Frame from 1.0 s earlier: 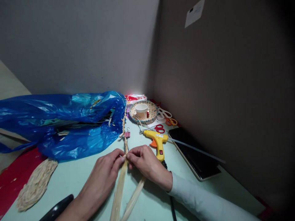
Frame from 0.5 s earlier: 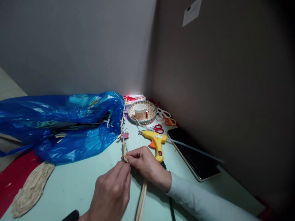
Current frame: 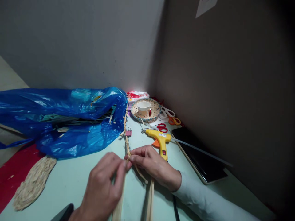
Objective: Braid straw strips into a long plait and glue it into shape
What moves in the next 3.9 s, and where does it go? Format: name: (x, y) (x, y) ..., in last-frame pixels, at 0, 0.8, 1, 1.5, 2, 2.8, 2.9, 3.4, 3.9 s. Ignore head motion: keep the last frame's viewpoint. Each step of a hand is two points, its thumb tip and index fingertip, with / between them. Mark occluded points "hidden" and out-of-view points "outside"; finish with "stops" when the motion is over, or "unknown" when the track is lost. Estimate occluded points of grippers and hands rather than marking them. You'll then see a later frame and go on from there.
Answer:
left hand: (125, 162)/(127, 170) (134, 157)/(129, 163) (134, 158)/(127, 167) (132, 155)/(129, 164) (134, 160)/(132, 160) (135, 160)/(132, 161) (135, 156)/(131, 160) (139, 157)/(136, 169) (135, 159)/(128, 167)
right hand: (128, 159)/(127, 170) (138, 165)/(134, 164) (139, 162)/(137, 165) (127, 176)/(123, 169) (130, 155)/(132, 168) (131, 157)/(131, 166) (131, 157)/(131, 167) (132, 158)/(133, 170) (137, 163)/(135, 165)

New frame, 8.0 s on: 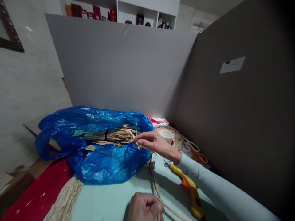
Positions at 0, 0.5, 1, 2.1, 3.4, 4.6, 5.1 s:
braided straw plait: hidden (157, 203) (159, 190) (160, 187) stops
single straw strip: (137, 144) (153, 174) (204, 195) (186, 219) outside outside outside
right hand: (137, 141)/(133, 143) (150, 169)/(144, 145) (196, 182)/(187, 177) outside outside (180, 217)/outside (180, 217)/outside

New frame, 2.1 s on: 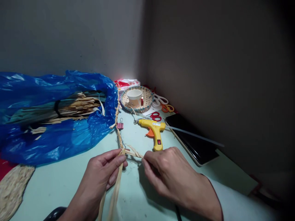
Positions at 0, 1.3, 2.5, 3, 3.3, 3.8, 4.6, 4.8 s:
single straw strip: (144, 158) (150, 169) (139, 173) (139, 174) (139, 173) (148, 166) (147, 161) (146, 162)
left hand: (129, 154)/(128, 153) (126, 151)/(122, 161) (130, 153)/(127, 163) (130, 153)/(127, 163) (130, 154)/(127, 162) (128, 152)/(126, 162) (130, 152)/(126, 159) (130, 153)/(127, 159)
right hand: (143, 164)/(152, 175) (154, 172)/(166, 184) (138, 159)/(136, 165) (139, 159)/(137, 172) (139, 157)/(135, 158) (143, 167)/(141, 169) (138, 151)/(138, 155) (131, 149)/(136, 159)

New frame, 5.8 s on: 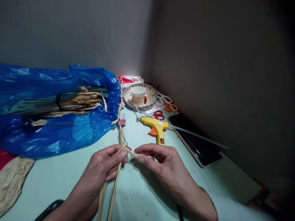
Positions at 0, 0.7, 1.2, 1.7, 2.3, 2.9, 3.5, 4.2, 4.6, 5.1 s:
single straw strip: (148, 160) (146, 159) (154, 176) (150, 165) (149, 164) (143, 173) (136, 159) (136, 155) (136, 161) (135, 160)
left hand: (132, 149)/(132, 153) (131, 150)/(125, 162) (133, 150)/(127, 163) (132, 151)/(125, 165) (134, 153)/(131, 158) (133, 154)/(131, 153) (133, 153)/(132, 157) (134, 155)/(130, 151) (135, 160)/(130, 149) (133, 154)/(130, 152)
right hand: (135, 156)/(133, 155) (134, 154)/(136, 152) (133, 156)/(139, 153) (140, 161)/(135, 164) (137, 160)/(133, 161) (146, 173)/(140, 172) (132, 160)/(132, 161) (137, 154)/(133, 156) (135, 162)/(130, 165) (135, 160)/(128, 162)

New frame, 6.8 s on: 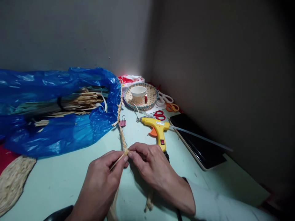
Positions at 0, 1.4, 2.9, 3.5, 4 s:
single straw strip: (150, 195) (154, 193) hidden (160, 193) hidden
right hand: (130, 153)/(126, 159) (129, 153)/(129, 168) (134, 156)/(133, 164) (136, 153)/(136, 158) (136, 157)/(132, 164)

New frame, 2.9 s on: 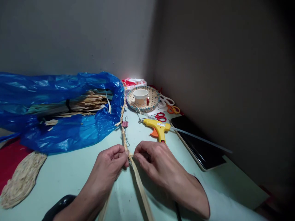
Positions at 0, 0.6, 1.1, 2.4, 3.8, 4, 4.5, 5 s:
single straw strip: hidden (160, 189) hidden (129, 202) (133, 201) (134, 205) (120, 210) hidden
left hand: (132, 151)/(127, 162) (131, 147)/(128, 157) (132, 151)/(131, 162) (131, 153)/(127, 146) (124, 162)/(127, 161) (133, 154)/(134, 153) (132, 157)/(128, 172) unknown
right hand: (136, 155)/(135, 162) (138, 151)/(138, 156) (138, 156)/(134, 162) (126, 155)/(127, 165) (128, 154)/(129, 162) (129, 155)/(125, 161) (134, 161)/(136, 171) (130, 172)/(128, 169)

